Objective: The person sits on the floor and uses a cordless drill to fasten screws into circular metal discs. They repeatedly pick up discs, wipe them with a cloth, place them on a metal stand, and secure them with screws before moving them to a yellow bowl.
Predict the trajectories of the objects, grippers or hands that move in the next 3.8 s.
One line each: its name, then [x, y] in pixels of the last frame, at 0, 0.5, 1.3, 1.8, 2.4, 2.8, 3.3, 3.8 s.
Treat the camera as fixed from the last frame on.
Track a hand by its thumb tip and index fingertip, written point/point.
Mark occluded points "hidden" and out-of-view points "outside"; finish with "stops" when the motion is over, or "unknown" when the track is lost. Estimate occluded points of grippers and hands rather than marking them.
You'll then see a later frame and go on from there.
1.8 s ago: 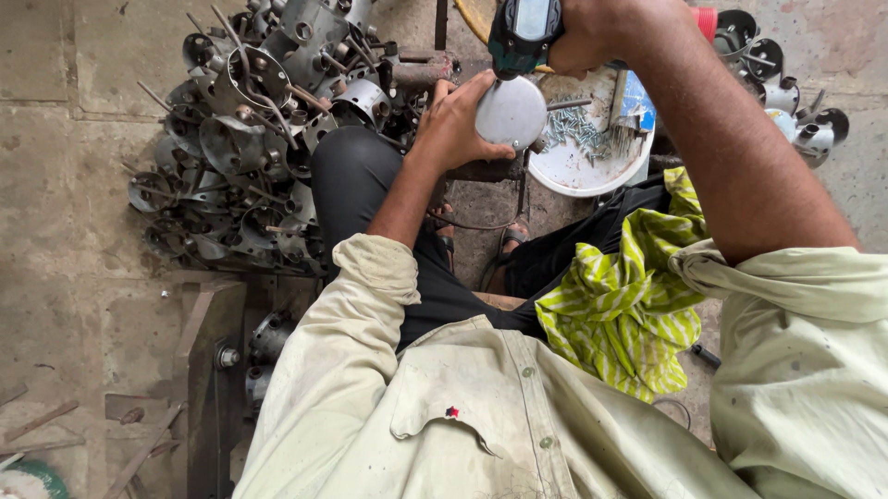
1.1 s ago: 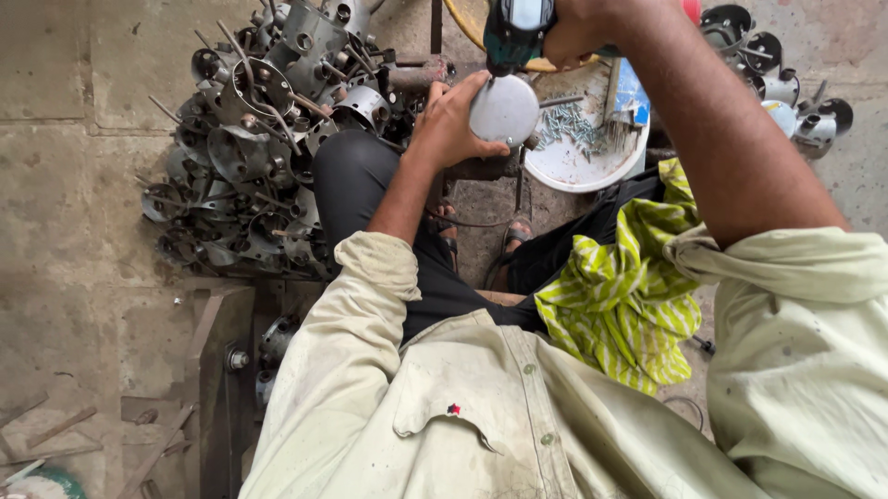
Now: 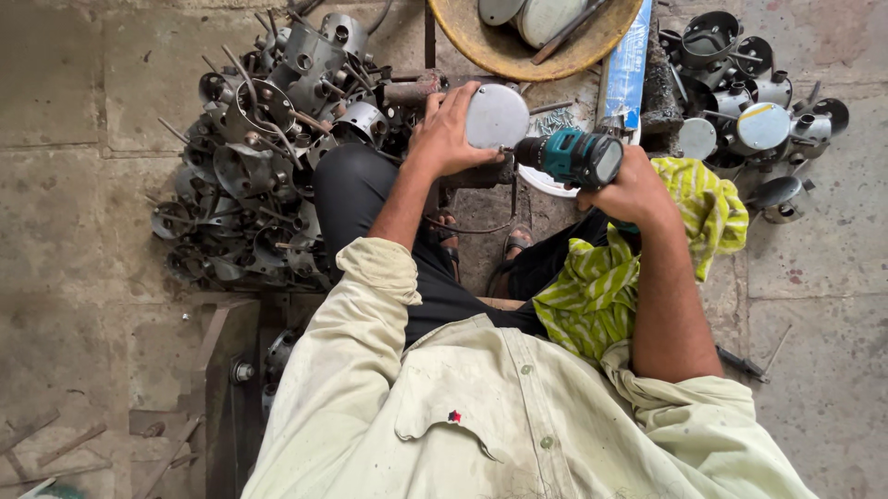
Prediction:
teal cordless drill: [580, 159] [583, 161] [533, 116] [517, 120] [629, 359] [626, 351] [621, 355] [604, 356]
metal cylinder with screwed-on lid: [495, 118] [501, 119] [496, 124] [488, 122] [474, 118] [683, 56] outside outside
left hand: [492, 161]/[474, 84] [492, 164]/[476, 84] [493, 165]/[474, 84] [495, 168]/[474, 86] [513, 151]/[484, 73] [733, 76]/[694, 12] [506, 88]/[484, 45] [257, 115]/[210, 133]
right hand: [584, 200]/[580, 175] [587, 206]/[580, 172] [563, 134]/[565, 103] [562, 139]/[560, 118] [650, 375]/[625, 304] [653, 369]/[622, 298] [643, 378]/[623, 295] [631, 389]/[610, 303]

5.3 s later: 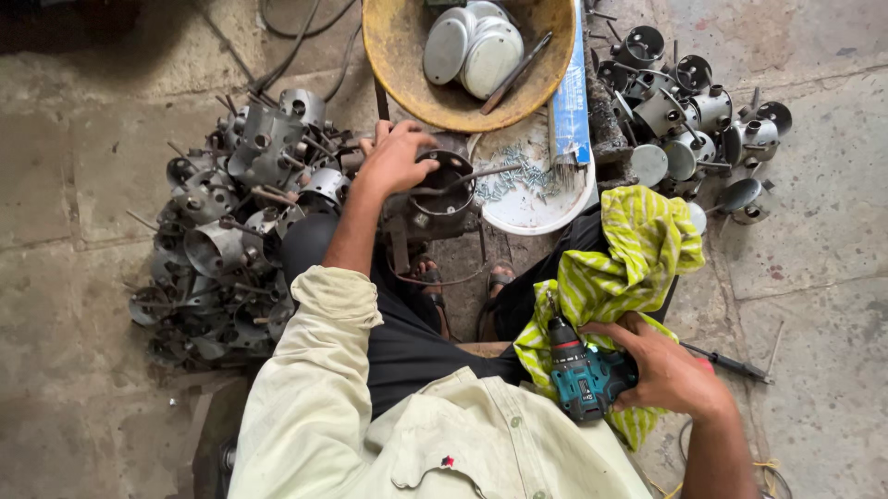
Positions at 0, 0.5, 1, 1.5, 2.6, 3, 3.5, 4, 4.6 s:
round metal disc: hidden hidden [454, 33] [566, 180] hidden hidden [598, 162] [622, 205] [386, 163]
green and white striped cloth: [617, 277] [617, 277] [609, 277] [618, 286] [612, 277] [610, 270] [633, 265] [617, 270] [623, 266]
left hand: [434, 167]/[431, 140] [480, 115]/[466, 31] [470, 71]/outside [532, 154]/[574, 142] [546, 132]/[607, 124] [546, 134]/[591, 131] [577, 150]/[576, 140] [606, 168]/[617, 152] [379, 149]/[359, 125]
right hand: [615, 410]/[579, 323] [633, 382]/[625, 330] [678, 209]/[683, 202] [687, 211]/[687, 204] [580, 229]/[574, 189] [567, 239]/[565, 187] [682, 197]/[699, 150] [620, 192]/[621, 149] [741, 232]/[768, 212]

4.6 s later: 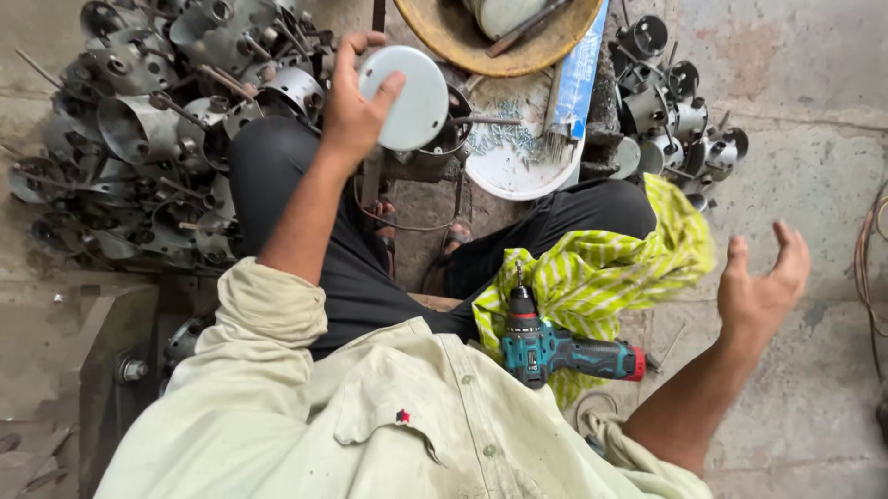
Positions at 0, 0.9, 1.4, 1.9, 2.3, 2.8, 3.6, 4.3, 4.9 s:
teal cordless drill: [541, 352] [541, 352] [541, 352] [541, 352] [541, 352] [541, 352] [552, 340] [546, 296] [551, 296]
round metal disc: [404, 97] [468, 83] [446, 96] stops
left hand: [397, 80]/[379, 49] [467, 128]/[487, 45] [555, 200]/[565, 164] [541, 180]/[549, 160] [506, 181]/[513, 176] [486, 180]/[487, 176] [498, 200]/[500, 201] [462, 161]/[468, 161] [466, 179]/[477, 176]
right hand: [741, 242]/[771, 227] [551, 135]/[563, 121] [566, 148]/[576, 152] [502, 209]/[509, 209] [518, 182]/[520, 181] [579, 248]/[571, 231] [575, 362]/[565, 288] [502, 305]/[504, 278] [504, 311]/[507, 256]

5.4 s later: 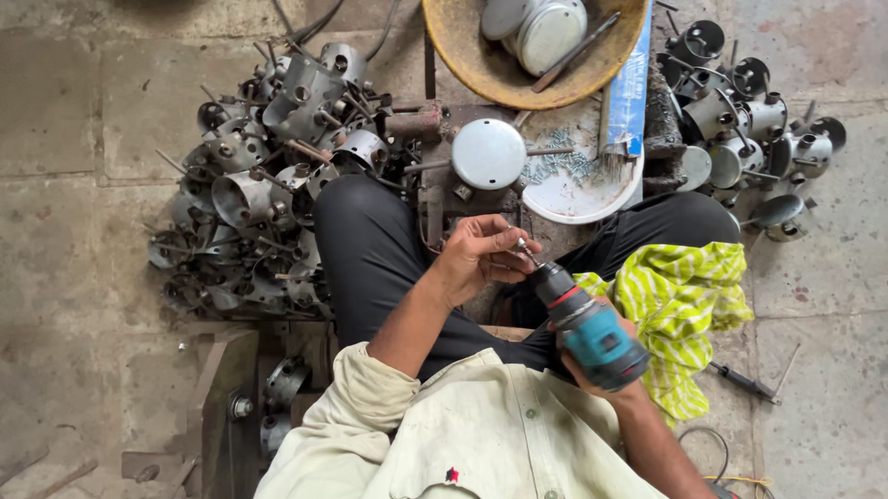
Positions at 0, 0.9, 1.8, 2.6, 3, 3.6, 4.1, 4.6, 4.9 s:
teal cordless drill: [597, 340] [654, 307] [611, 297] [558, 243] [553, 233] [553, 208] [550, 160] [540, 125] [530, 96]
open metal cylinder with rods: [487, 166] [487, 166] [496, 181] [500, 187] [492, 184] [490, 183] [492, 175] stops
round metal disc: [488, 154] [484, 157] [500, 176] [503, 183] [495, 179] [491, 178] [492, 170] stops
small screw: [520, 244] [575, 202] [539, 198] [510, 166] [501, 160] [489, 155] hidden hidden hidden
left hand: [513, 228]/[514, 238] [500, 170]/[460, 102] [487, 220]/[498, 122] [492, 225]/[502, 141] [490, 223]/[480, 137] [489, 223]/[480, 136] [493, 216]/[475, 127] stops
right hand: [564, 356]/[570, 305] [611, 347]/[612, 284] [579, 323]/[574, 297] [541, 267]/[557, 228] [534, 255]/[551, 222] [545, 238]/[554, 207] [557, 196]/[561, 168] [551, 162]/[547, 137] [560, 139]/[548, 117]

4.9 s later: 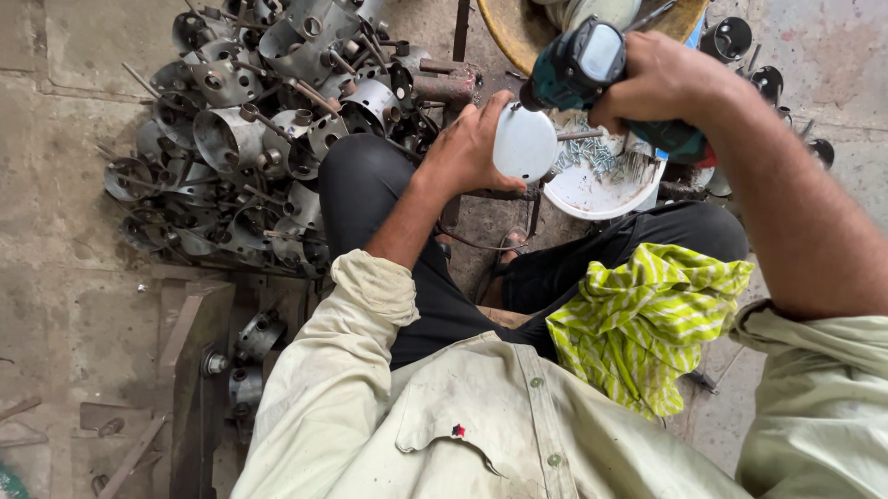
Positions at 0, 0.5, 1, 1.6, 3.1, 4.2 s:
teal cordless drill: [583, 69] [552, 64] [550, 60] [551, 62] [781, 168] [637, 250]
left hand: [520, 191]/[505, 90] [521, 191]/[500, 89] [522, 186]/[503, 91] [518, 184]/[503, 103] [597, 177]/[605, 174] [582, 136]/[597, 133]
right hand: [610, 124]/[599, 97] [594, 109]/[593, 99] [600, 104]/[597, 96] [596, 100]/[591, 85] [736, 198]/[737, 158] [595, 284]/[594, 246]

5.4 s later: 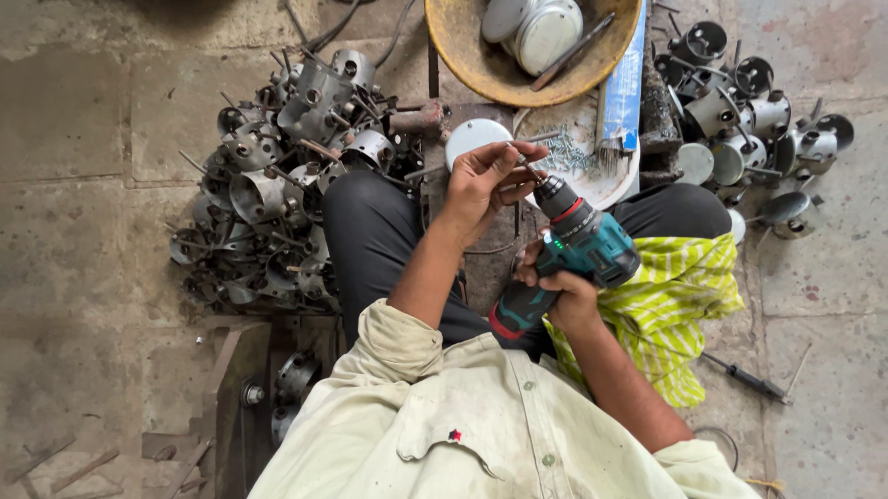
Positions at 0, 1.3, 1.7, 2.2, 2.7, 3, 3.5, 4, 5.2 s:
teal cordless drill: [586, 243] [563, 265] [556, 266] [558, 265] [550, 256] [555, 245] [541, 157] [528, 149] [521, 142]
open metal cylinder with rods: [477, 161] [497, 177] [496, 176] [496, 175] [496, 176] [498, 175] [490, 172] [488, 167] [488, 164]
round metal disc: [479, 150] [498, 170] [498, 169] [498, 168] [497, 169] [499, 169] [491, 164] [488, 157] [489, 157]
small screw: [526, 164] [512, 205] [507, 205] [508, 203] [505, 203] hidden hidden hidden hidden
left hand: [506, 155]/[524, 153] [496, 193]/[476, 134] [502, 194]/[473, 137] [506, 187]/[472, 138] [508, 190]/[473, 139] [508, 189]/[473, 139] [500, 177]/[468, 135] [496, 172]/[467, 130] [501, 197]/[463, 133]
right hand: [550, 290]/[544, 237] [555, 291]/[561, 253] [550, 289]/[556, 252] [550, 288]/[558, 254] [543, 279]/[552, 246] [549, 267]/[557, 235] [576, 187]/[578, 173] [566, 164]/[577, 153] [566, 158]/[563, 143]

